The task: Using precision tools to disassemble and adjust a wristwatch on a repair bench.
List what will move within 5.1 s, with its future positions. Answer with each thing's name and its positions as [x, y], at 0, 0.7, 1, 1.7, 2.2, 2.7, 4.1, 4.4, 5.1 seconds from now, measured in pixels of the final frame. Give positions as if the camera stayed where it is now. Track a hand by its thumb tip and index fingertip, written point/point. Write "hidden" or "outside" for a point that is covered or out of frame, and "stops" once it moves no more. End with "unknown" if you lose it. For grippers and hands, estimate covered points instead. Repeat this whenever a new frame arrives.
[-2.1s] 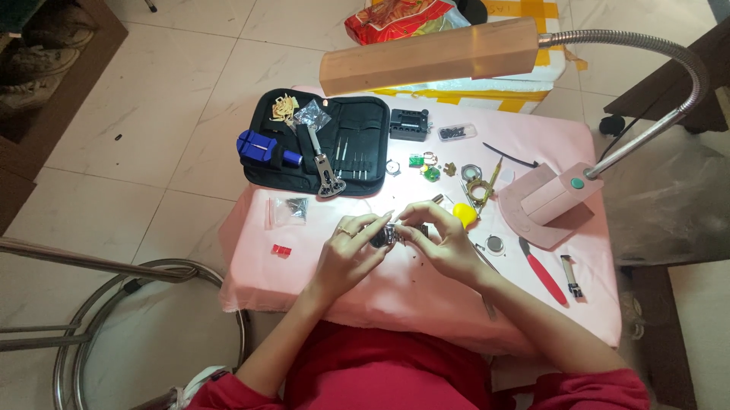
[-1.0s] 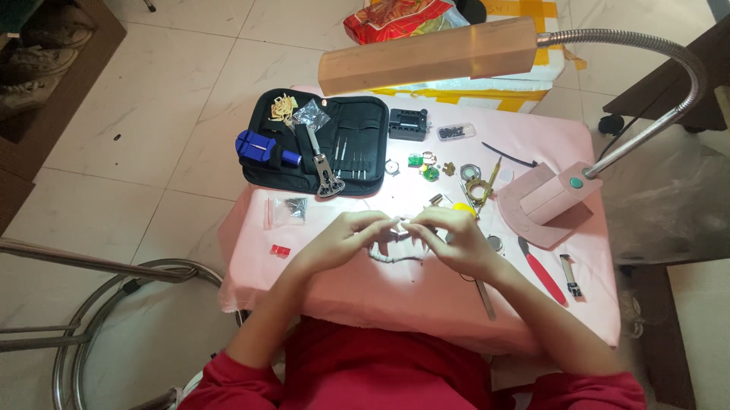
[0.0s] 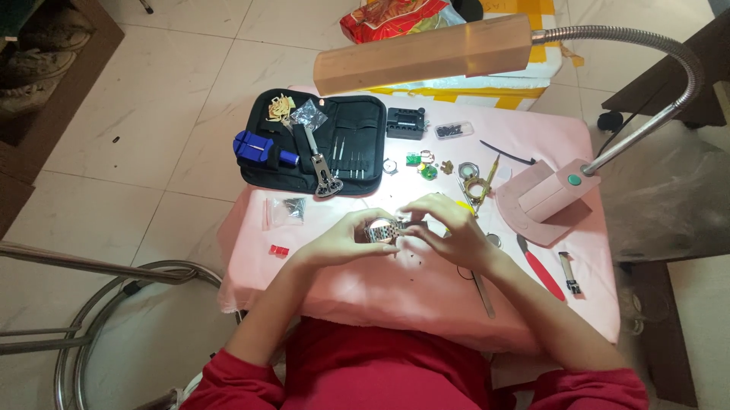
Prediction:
metal bracelet wristwatch: [389, 231] [391, 227] [381, 221] [381, 212] [381, 220] [388, 221] [397, 220] [394, 218] [391, 215]
left hand: [398, 252]/[405, 225] [390, 245]/[389, 220] [391, 235]/[376, 214] [377, 221]/[362, 210] [376, 224]/[388, 196] [387, 225]/[393, 201] [406, 254]/[381, 192] [401, 228]/[387, 199] [399, 220]/[403, 205]
right hand: [402, 229]/[401, 211] [400, 214]/[403, 197] [364, 199]/[365, 183] [394, 235]/[396, 218] [386, 231]/[390, 219] [401, 224]/[394, 213] [416, 228]/[421, 207] [409, 229]/[420, 209] [402, 228]/[414, 210]

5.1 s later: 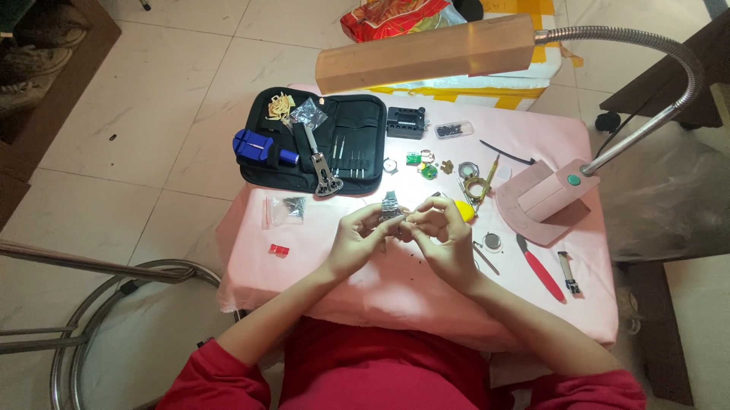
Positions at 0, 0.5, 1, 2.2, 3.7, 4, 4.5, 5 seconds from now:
small metal hammer: [478, 252] [478, 252] [478, 252] [458, 230] [433, 236] [436, 238] [435, 234] [422, 237]
left hand: [400, 219]/[405, 205] [399, 221]/[397, 208] [393, 216]/[397, 205] [389, 210]/[398, 215] [389, 209]/[394, 219] [389, 208]/[395, 219] [389, 216]/[384, 216] [386, 213]/[383, 213]
right hand: [403, 227]/[416, 210] [421, 211]/[427, 200] [451, 193]/[458, 181] [478, 254]/[464, 225] [451, 249]/[447, 249] [455, 251]/[449, 251] [454, 246]/[449, 247] [439, 250]/[434, 247]

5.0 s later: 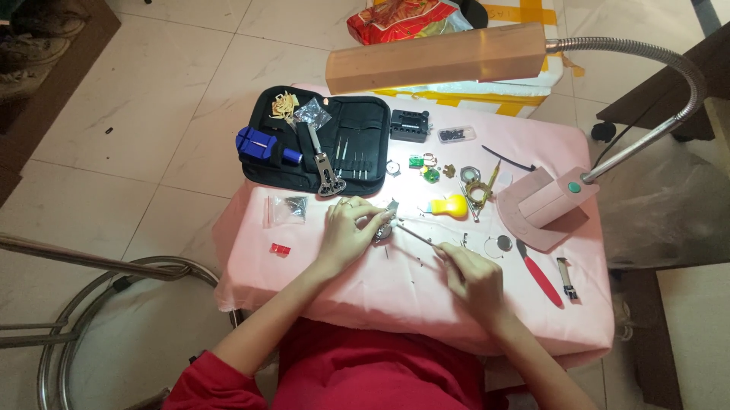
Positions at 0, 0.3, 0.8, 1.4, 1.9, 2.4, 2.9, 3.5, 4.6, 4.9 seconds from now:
small metal hammer: [425, 240] [430, 240] [426, 243] [426, 242] [429, 239] [448, 235] [446, 236] [434, 238] stops
left hand: [389, 216]/[386, 215] [386, 214]/[383, 216] [385, 213]/[382, 218] [385, 212]/[382, 218] [386, 213]/[382, 219] [400, 236]/[387, 203] [373, 243]/[384, 227] [407, 247]/[382, 204] [372, 239]/[382, 218] [375, 246]/[377, 219]
right hand: [441, 253]/[436, 250] [445, 251]/[439, 249] [443, 257]/[438, 253] [442, 256]/[437, 250] [445, 256]/[441, 250] [464, 249]/[458, 247] [463, 251]/[455, 248] [451, 250]/[444, 249] stops

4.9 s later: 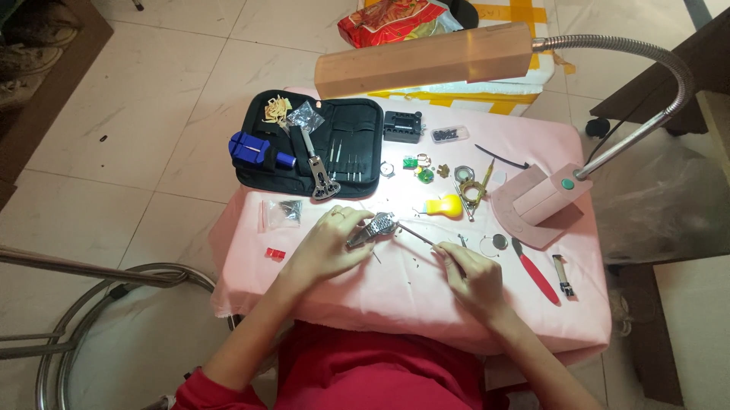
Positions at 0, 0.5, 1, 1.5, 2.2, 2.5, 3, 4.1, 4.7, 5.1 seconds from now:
small metal hammer: [427, 240] [427, 241] [426, 242] [427, 241] [432, 236] [428, 242] [422, 252] [410, 261] stops
left hand: [370, 248]/[372, 221] [371, 230]/[370, 211] [373, 220]/[374, 214] [384, 211]/[368, 204] [369, 235]/[366, 218] [366, 237]/[381, 229] [371, 238]/[370, 221] [364, 251]/[360, 222] stops
right hand: [441, 251]/[435, 250] [441, 251]/[436, 250] [441, 254]/[435, 251] [440, 255]/[435, 252] [448, 248]/[440, 252] [446, 253]/[437, 264] [433, 263]/[429, 271] [424, 278]/[419, 272] stops

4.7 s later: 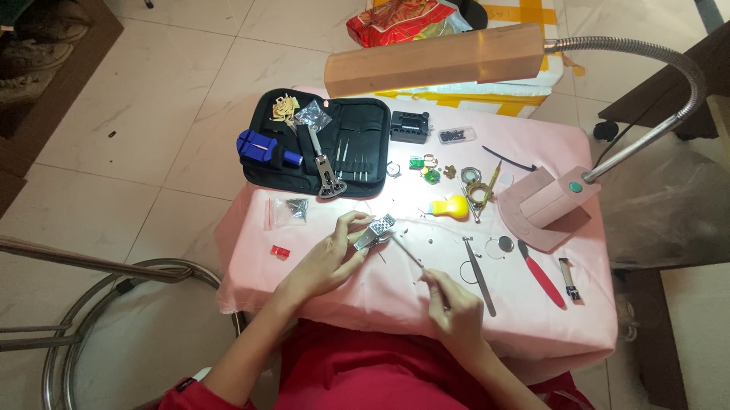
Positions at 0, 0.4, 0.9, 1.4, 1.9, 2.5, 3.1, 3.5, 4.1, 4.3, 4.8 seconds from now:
small metal hammer: [415, 261] [415, 259] [413, 260] [420, 256] [414, 260] [414, 261] [416, 258] [420, 256] [425, 252] [424, 249] [418, 259]
right hand: [433, 283]/[425, 277] [434, 281]/[425, 277] [432, 279]/[422, 273] [440, 276]/[431, 270] [428, 279]/[424, 277] [430, 280]/[423, 275] [433, 276]/[427, 267] [435, 275]/[432, 266] [440, 271]/[435, 264] [441, 269]/[433, 262] [431, 279]/[425, 270]

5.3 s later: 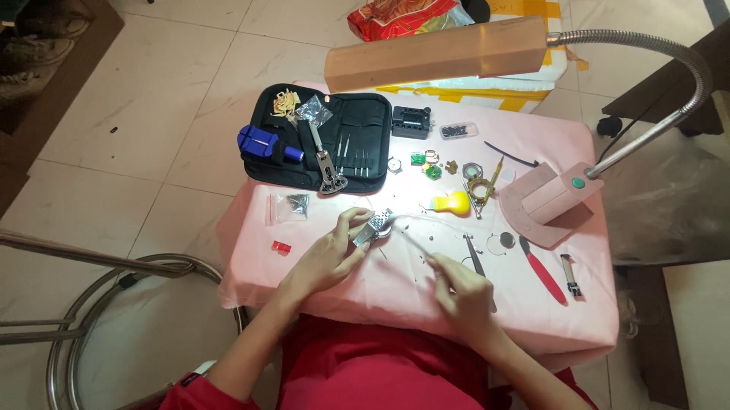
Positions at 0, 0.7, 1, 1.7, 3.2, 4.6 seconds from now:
small metal hammer: [421, 249] [411, 253] [416, 250] [460, 222] stops
left hand: [366, 247]/[364, 213] [367, 243]/[363, 208] [365, 244]/[363, 209] [351, 239]/[349, 194] [370, 219]/[374, 189] [369, 213]/[357, 212]
right hand: [439, 269]/[430, 257] [427, 274]/[421, 261] [436, 271]/[426, 259] [388, 249]/[391, 221] [399, 223]/[400, 187] [404, 222]/[401, 206]

